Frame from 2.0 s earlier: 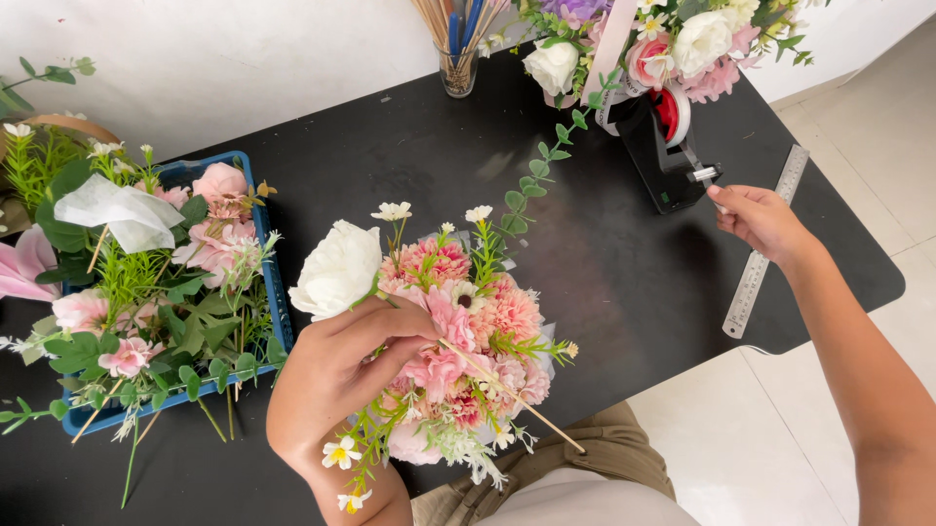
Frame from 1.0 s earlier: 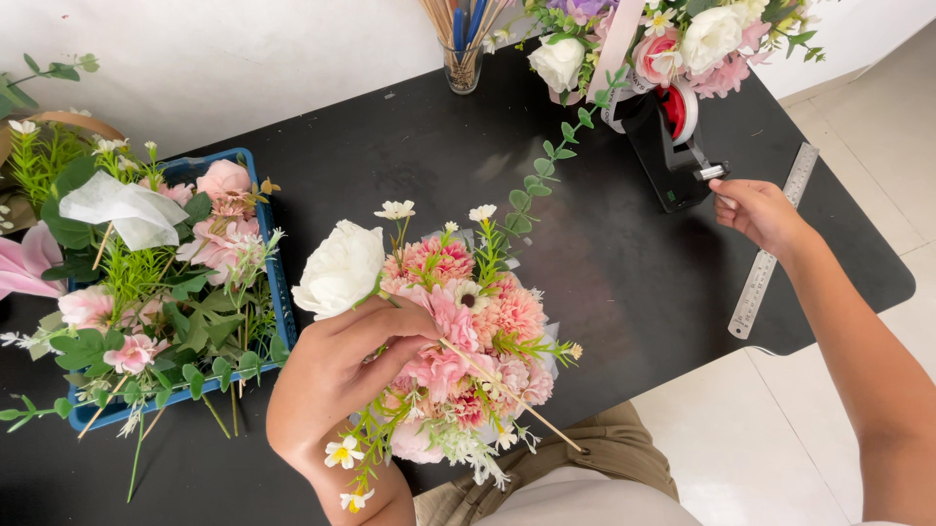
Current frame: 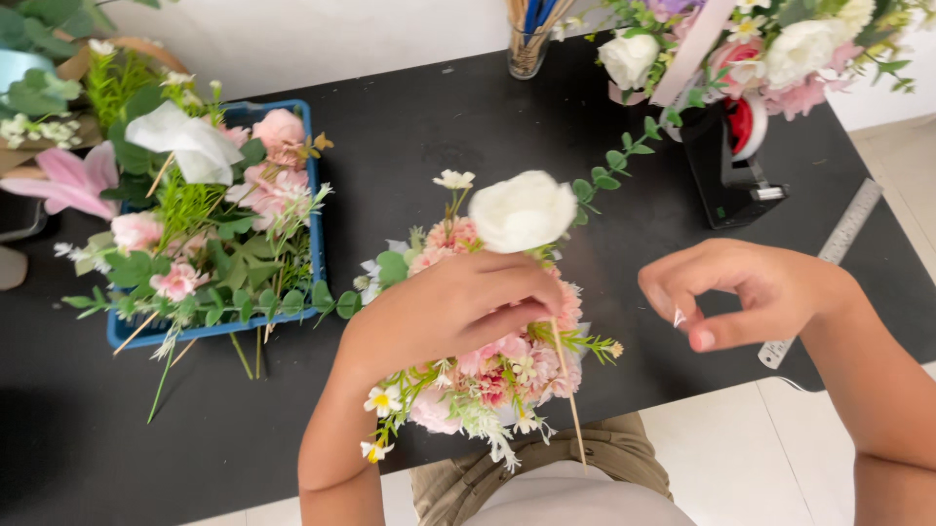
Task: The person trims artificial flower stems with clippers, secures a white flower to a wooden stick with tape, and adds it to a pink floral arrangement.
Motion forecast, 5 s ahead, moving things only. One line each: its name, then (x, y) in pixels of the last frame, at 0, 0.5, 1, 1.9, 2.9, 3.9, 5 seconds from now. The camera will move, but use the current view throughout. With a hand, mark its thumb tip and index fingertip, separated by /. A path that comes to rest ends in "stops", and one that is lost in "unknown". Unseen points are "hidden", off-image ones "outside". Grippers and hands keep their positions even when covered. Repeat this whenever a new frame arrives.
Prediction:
white flower with wooden stick: (522, 213) (557, 217) (549, 221) (557, 222) (561, 216) (556, 217) (559, 209)
strip of clear tape: (679, 316) (597, 357) (595, 355) (601, 352) (603, 301) (608, 315) (625, 325)
left hand: (544, 308)/(556, 316) (569, 323)/(575, 331) (567, 326)/(569, 328) (576, 337)/(578, 338) (573, 317)/(571, 325) (572, 317)/(566, 325) (571, 309)/(564, 317)
right hand: (688, 339)/(709, 323) (623, 395)/(644, 380) (609, 386)/(629, 381) (624, 390)/(644, 385) (669, 306)/(634, 294) (653, 312)/(656, 304) (666, 329)/(662, 274)

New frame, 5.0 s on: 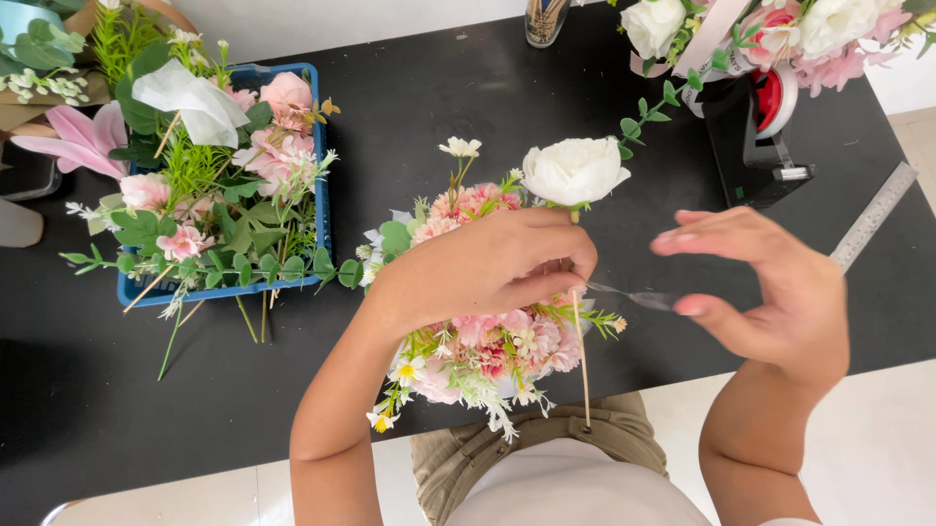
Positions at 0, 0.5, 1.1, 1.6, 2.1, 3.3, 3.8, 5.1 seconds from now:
white flower with wooden stick: (573, 172) (576, 175) (566, 171) (563, 169) (565, 172) (538, 160) (515, 166) (532, 181)
strip of clear tape: (636, 297) (608, 286) (631, 249) (625, 247) (616, 272) (608, 272) (600, 266) (594, 279)
left hand: (580, 279)/(573, 286) (582, 284)/(586, 285) (580, 278)/(607, 255) (575, 278)/(607, 251) (577, 280)/(602, 260) (570, 281)/(605, 234) (570, 281)/(600, 240) (561, 282)/(567, 284)
right hand: (679, 302)/(678, 246) (636, 300)/(645, 272) (649, 270)/(669, 257) (668, 275)/(676, 250) (651, 294)/(661, 259) (601, 313)/(643, 266) (574, 299)/(638, 254) (573, 311)/(638, 237)

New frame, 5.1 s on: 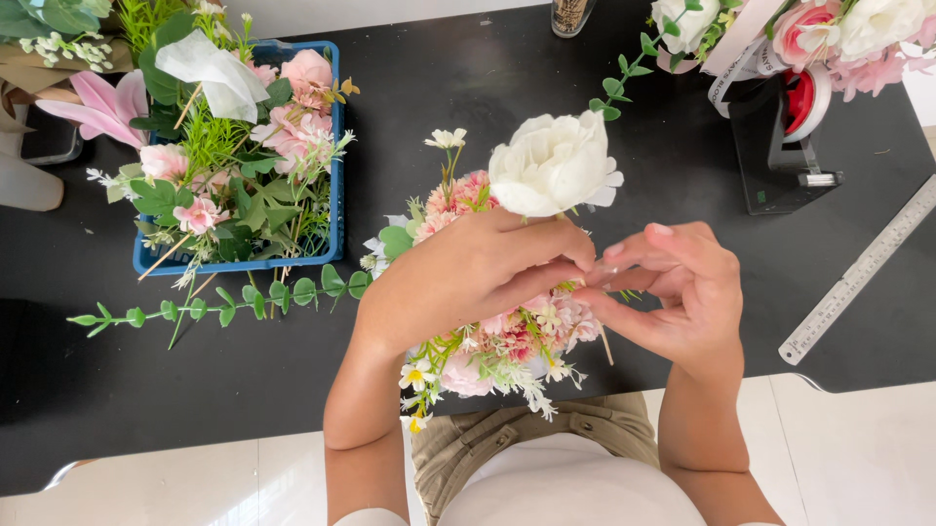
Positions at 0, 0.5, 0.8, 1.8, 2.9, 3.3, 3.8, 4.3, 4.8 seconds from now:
white flower with wooden stick: (551, 167) (539, 170) (541, 177) (545, 220) (561, 171) (572, 172) (571, 181) (576, 197) (551, 202)
strip of clear tape: (607, 272) (633, 240) (640, 238) hidden hidden hidden hidden hidden hidden
left hand: (575, 272)/(580, 273) (572, 264)/(574, 262) (555, 268)/(616, 241) (546, 273)/(569, 240) (573, 253)/(575, 254) (580, 253)/(576, 250) (571, 245)/(589, 225) (562, 250)/(582, 232) (557, 248)/(572, 218)
right hand: (583, 304)/(656, 231) (584, 264)/(678, 218) (585, 266)/(699, 199) (585, 288)/(687, 183) (615, 289)/(597, 201) (604, 270)/(610, 256) (607, 265)/(616, 208) (601, 268)/(637, 165) (595, 235)/(619, 242)

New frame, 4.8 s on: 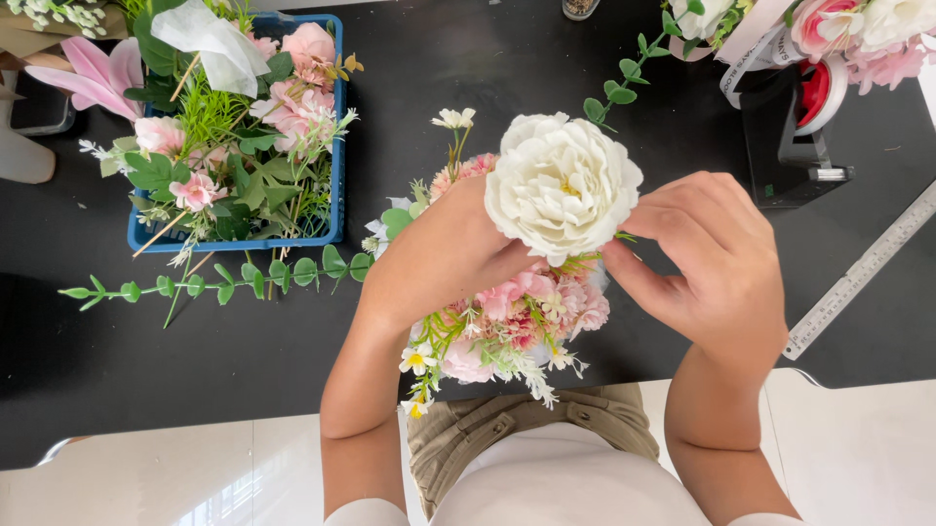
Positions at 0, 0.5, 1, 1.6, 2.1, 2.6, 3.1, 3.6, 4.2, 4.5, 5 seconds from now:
white flower with wooden stick: (562, 188) (561, 186) (559, 208) (598, 188) (626, 140) (654, 166) (594, 131) (541, 176) (520, 227) (520, 219) (499, 236)
left hand: (565, 236)/(582, 206) (547, 237)/(572, 196) (573, 251)/(581, 191) (568, 238)/(581, 224) (559, 231)/(596, 238) (561, 236)/(583, 266) (558, 245)/(576, 258) (583, 276)/(569, 250) (549, 276)/(559, 243) (551, 286)/(565, 248) (572, 278)/(576, 248)
right hand: (605, 224)/(630, 231) (594, 223)/(622, 235) (595, 228)/(625, 236) (606, 236)/(632, 211) (608, 256)/(624, 228) (614, 262)/(630, 229) (599, 251)/(614, 246) (580, 269)/(600, 268) (568, 270)/(598, 252) (583, 261)/(589, 247) (603, 239)/(610, 236)

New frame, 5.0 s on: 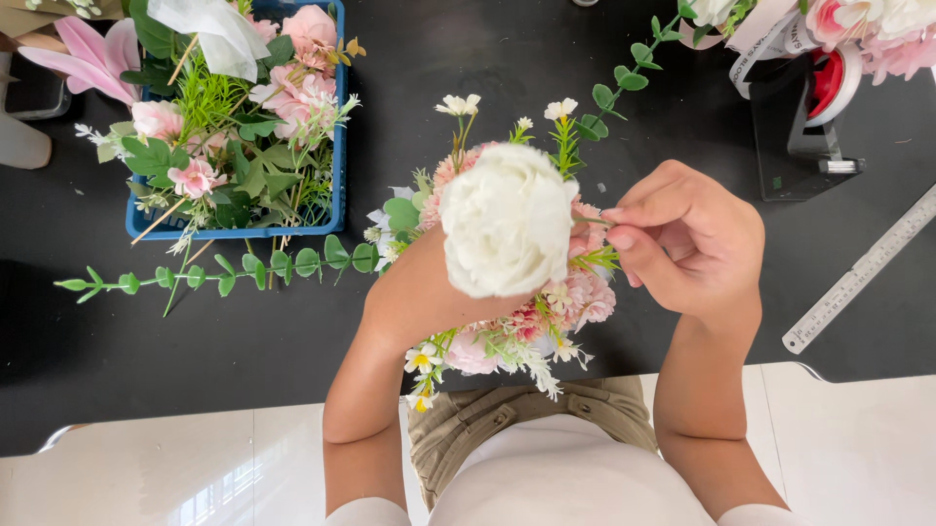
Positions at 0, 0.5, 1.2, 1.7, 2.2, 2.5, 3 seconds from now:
white flower with wooden stick: (506, 222) (494, 181) (490, 154) (537, 158) (526, 176) (506, 196) (478, 237)
left hand: (581, 266)/(585, 236) (565, 257)/(562, 246) (575, 274)/(582, 266) (578, 262)/(598, 234) (576, 269)/(585, 248) (563, 281)/(593, 266) (587, 285)/(592, 287)
right hand: (612, 227)/(621, 224) (616, 216)/(623, 208) (617, 229)/(627, 223) (616, 227)/(628, 223) (603, 227)/(624, 228) (597, 227)/(624, 239) (611, 242)/(649, 233)

